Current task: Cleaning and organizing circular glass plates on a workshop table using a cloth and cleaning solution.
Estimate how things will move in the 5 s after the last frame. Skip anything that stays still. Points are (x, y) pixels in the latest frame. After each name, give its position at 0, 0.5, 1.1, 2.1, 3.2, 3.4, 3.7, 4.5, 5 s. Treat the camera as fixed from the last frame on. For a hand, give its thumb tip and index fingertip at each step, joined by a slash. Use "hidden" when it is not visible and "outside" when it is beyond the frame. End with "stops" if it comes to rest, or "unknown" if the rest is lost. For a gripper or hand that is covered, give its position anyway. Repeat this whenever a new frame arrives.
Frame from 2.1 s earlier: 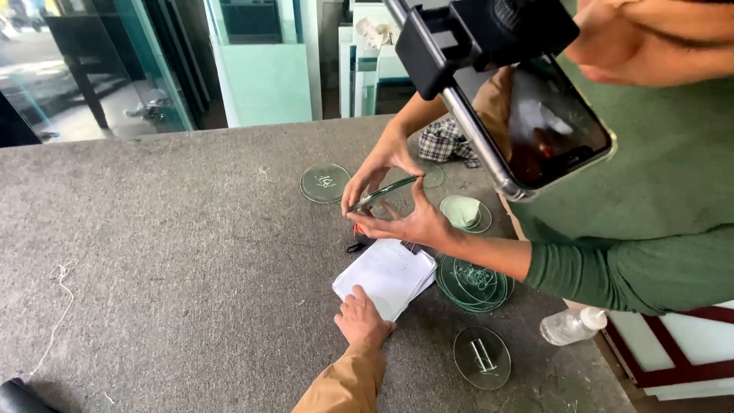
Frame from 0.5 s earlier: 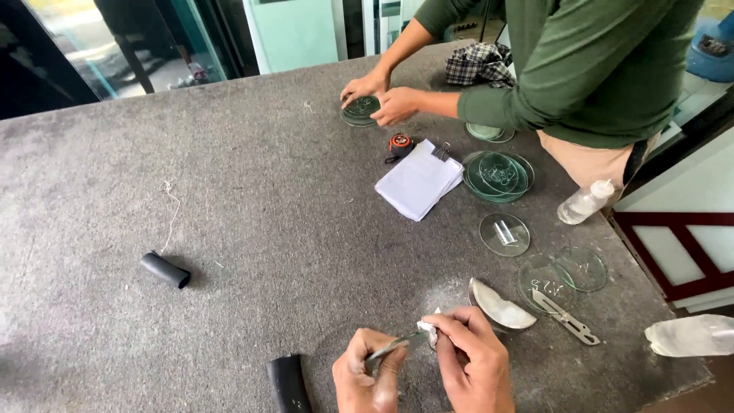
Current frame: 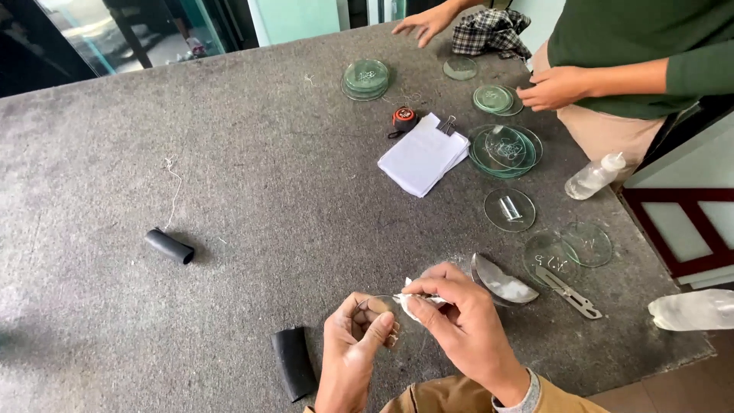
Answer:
crumpled white cloth: (411, 301) (409, 313) (404, 357) (405, 354) (403, 348) (396, 350) (390, 359) (397, 318) (396, 320)
small glass disc marked 95: (384, 315) (391, 346) (384, 331) (379, 325) (372, 338) (362, 368) (364, 342) (373, 342) (370, 342)
left hand: (392, 313)/(387, 318) (388, 316)/(389, 320) (378, 312)/(380, 314) (380, 324)/(371, 329) (367, 341)/(357, 331) (364, 363)/(351, 324) (357, 336)/(356, 332) (372, 338)/(371, 335) (369, 340)/(357, 358)
right hand: (409, 301)/(401, 299) (404, 304)/(411, 320) (401, 364)/(398, 361) (402, 362)/(395, 356) (404, 360)/(399, 350) (394, 357)/(388, 353) (387, 367)/(392, 365) (394, 318)/(394, 319) (394, 322)/(395, 321)

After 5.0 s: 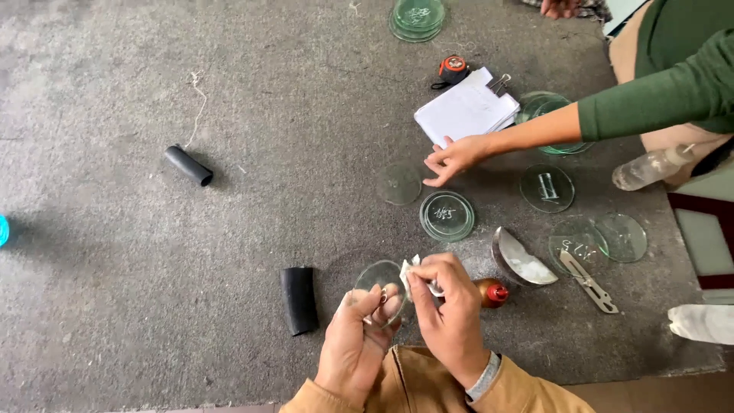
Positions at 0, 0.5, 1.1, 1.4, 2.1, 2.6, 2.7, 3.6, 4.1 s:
crumpled white cloth: (413, 275) (408, 313) stops
small glass disc marked 95: (381, 293) (347, 264) (352, 230) stops
glass disc marked 10: (399, 184) (399, 184) (399, 184) (399, 184) (398, 188) (390, 200) stops
white paper stack with binder clip: (466, 109) (466, 109) (466, 109) (466, 109) (466, 109) (464, 111) (464, 115) (440, 122) (440, 122)
left hand: (379, 291)/(365, 305) (346, 272)/(342, 261) (337, 235)/(319, 208) (286, 246)/(253, 236) (291, 247)/(256, 234) (372, 267)/(344, 230) (371, 269)/(339, 224) (325, 225)/(311, 205) (310, 228)/(283, 214)
right hand: (412, 276)/(413, 276) (410, 334)/(414, 290) (446, 241)/(446, 209) (401, 214)/(394, 162) (406, 173)/(403, 169) (468, 144)/(487, 139) (475, 142)/(492, 151) (406, 202)/(400, 167) (401, 223)/(400, 179)

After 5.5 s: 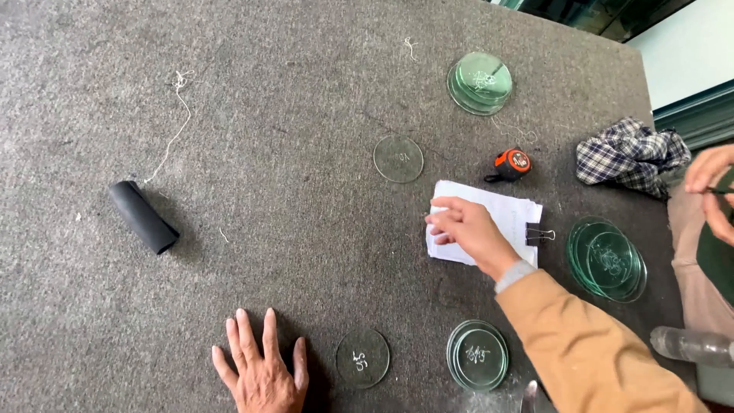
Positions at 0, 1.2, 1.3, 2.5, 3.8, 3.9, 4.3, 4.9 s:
small glass disc with faint mark: (478, 356) (484, 356) (489, 356) (399, 295) stops
small glass disc marked 95: hidden hidden (477, 352) (429, 336) (409, 363) stops
left hand: (301, 341)/(268, 312) (304, 340)/(271, 309) (303, 340)/(270, 309) (312, 343)/(273, 312) (298, 402)/(245, 368) outside/(243, 397) outside outside
right hand: (433, 219)/(431, 204) (467, 384)/(499, 340) (473, 378)/(504, 347) (444, 335)/(440, 338) (475, 401)/(488, 326) (473, 388)/(487, 322) (470, 377)/(487, 311) (468, 378)/(486, 319)

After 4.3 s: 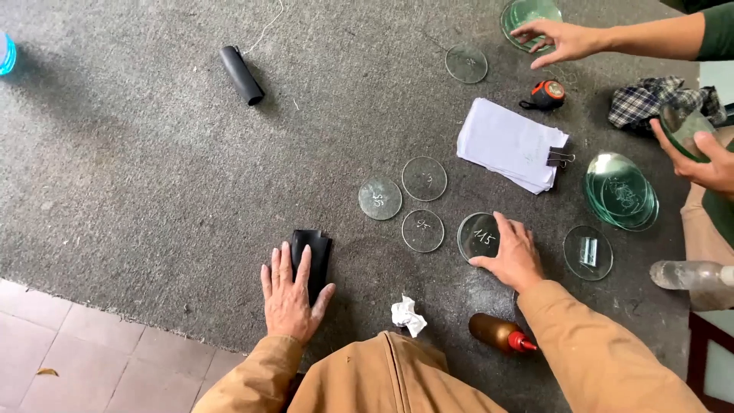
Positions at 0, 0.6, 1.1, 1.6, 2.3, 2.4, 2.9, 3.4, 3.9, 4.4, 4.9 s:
glass disc marked 115: (484, 237) (485, 239) (497, 247) (509, 233) (496, 209) (496, 208) (494, 196) (476, 192) stops
large clear glass disc: hidden hidden (487, 251) (487, 251) (487, 251) (487, 251) (487, 251) (487, 251) (487, 251) (484, 251) (460, 263)
right hand: (471, 262)/(496, 212) (469, 264)/(494, 219) (502, 246)/(517, 232) (531, 237)/(524, 237) (509, 229)/(504, 227) (507, 227)/(502, 226) (508, 206)/(504, 207) (499, 207)/(491, 208) (490, 217)/(491, 199) (478, 261)/(510, 237) (459, 271)/(486, 241)

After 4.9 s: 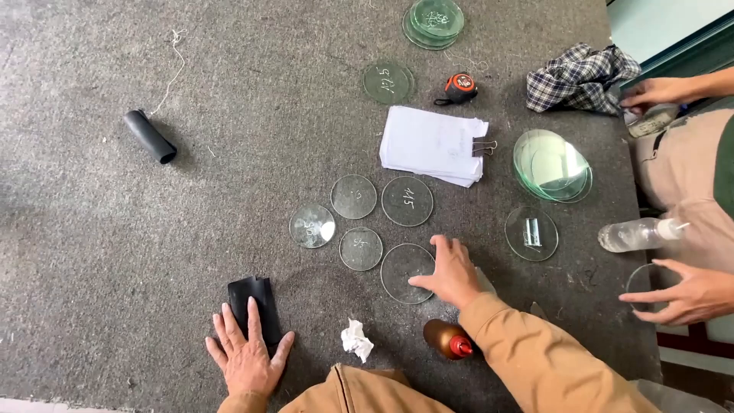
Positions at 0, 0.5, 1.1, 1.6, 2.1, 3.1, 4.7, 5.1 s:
crumpled white cloth: (356, 340) (356, 340) (356, 340) (356, 340) (364, 343) (380, 350) hidden (603, 350)
small glass disc marked 95: (312, 226) (312, 226) (312, 226) (312, 226) (312, 226) (316, 227) (357, 113) (354, 115)
large clear glass disc: (408, 273) (422, 254) (420, 259) stops
flat black rubber sleeve: (253, 310) (253, 310) (253, 310) (257, 312) (351, 352) (280, 333) stops
brown bottle with red nozzle: (447, 338) (447, 338) (447, 338) (447, 338) (447, 338) (447, 338) (563, 247) hidden
left hand: (292, 334)/(249, 300) (351, 336)/(332, 302) (365, 334)/(350, 304) (271, 328)/(227, 305) (330, 365)/(337, 321) (322, 252)/(300, 208) (342, 122)/(338, 114) (337, 123)/(335, 117)
right hand: (410, 281)/(432, 245) (440, 243)/(438, 252) (441, 255)/(433, 264) (468, 272)/(465, 259) (340, 382)/(358, 326) (375, 357)/(381, 347) (593, 212)/(559, 240) (634, 182)/(615, 190)

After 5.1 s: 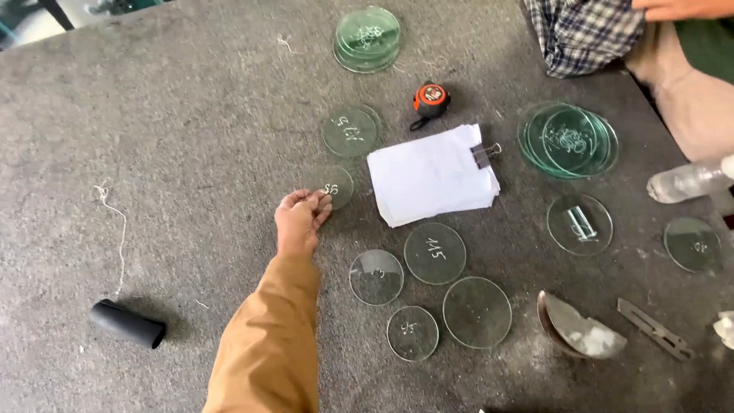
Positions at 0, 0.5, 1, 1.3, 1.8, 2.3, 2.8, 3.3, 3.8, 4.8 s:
crumpled white cloth: (725, 329) outside outside outside outside outside (596, 411) (600, 400) outside (517, 404)
small glass disc marked 95: (330, 188) (352, 335) stops
large clear glass disc: (476, 312) (476, 312) (476, 312) (476, 312) (476, 312) (476, 312) (484, 316) (538, 410) outside outside
left hand: (315, 201)/(310, 196) (338, 332)/(331, 320) (354, 397)/(337, 372) outside outside (454, 341)/(418, 316) (475, 318)/(434, 301) (517, 396)/(511, 397) (496, 405)/(490, 412) outside
right hand: (671, 125)/(648, 137) outside outside outside outside outside outside/(575, 402) (587, 398)/(561, 377) (538, 402)/(524, 387) (517, 397)/(507, 393)

